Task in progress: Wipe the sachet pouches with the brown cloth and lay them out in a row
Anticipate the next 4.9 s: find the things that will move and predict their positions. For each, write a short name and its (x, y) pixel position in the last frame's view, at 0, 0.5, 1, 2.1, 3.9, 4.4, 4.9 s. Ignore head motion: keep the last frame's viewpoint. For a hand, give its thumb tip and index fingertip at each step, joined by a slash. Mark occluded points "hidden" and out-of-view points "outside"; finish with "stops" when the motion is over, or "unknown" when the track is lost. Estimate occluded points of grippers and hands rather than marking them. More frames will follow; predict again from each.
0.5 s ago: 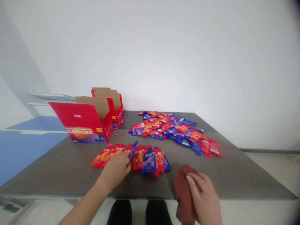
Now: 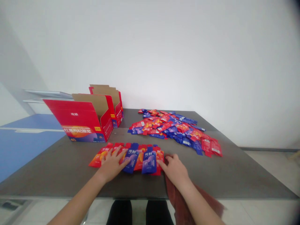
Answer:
brown cloth: (185, 200) (165, 191) (188, 186) (183, 176) (173, 215) (193, 199) (184, 191)
blue sachet pouch: (127, 152) (120, 155) (118, 156) stops
row of red and blue sachets: (129, 159) (118, 156) stops
red sachet pouch: hidden hidden hidden (144, 121) (167, 194) (159, 196) (140, 184)
right hand: (160, 159)/(165, 160) (156, 150)/(160, 151) (183, 154)/(185, 153) (181, 155)/(181, 153) (177, 203)/(169, 202) (197, 201)/(192, 190) (187, 171)/(186, 170)

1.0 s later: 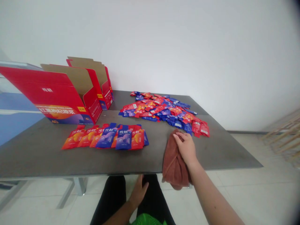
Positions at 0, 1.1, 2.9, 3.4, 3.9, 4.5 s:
brown cloth: (175, 162) (172, 155) (160, 186) (179, 173) (171, 167) (170, 164)
red sachet pouch: hidden (135, 104) (156, 170) (148, 172) (129, 162) (86, 136)
left hand: (157, 190)/(157, 187) (140, 108)/(137, 102) (128, 169)/(141, 193) (146, 184)/(151, 175) (123, 171)/(127, 160) (94, 147)/(93, 149)
right hand: (173, 136)/(176, 135) (171, 136)/(171, 135) (164, 177)/(157, 176) (182, 174)/(178, 165) (176, 150)/(175, 149) (173, 151)/(172, 151)

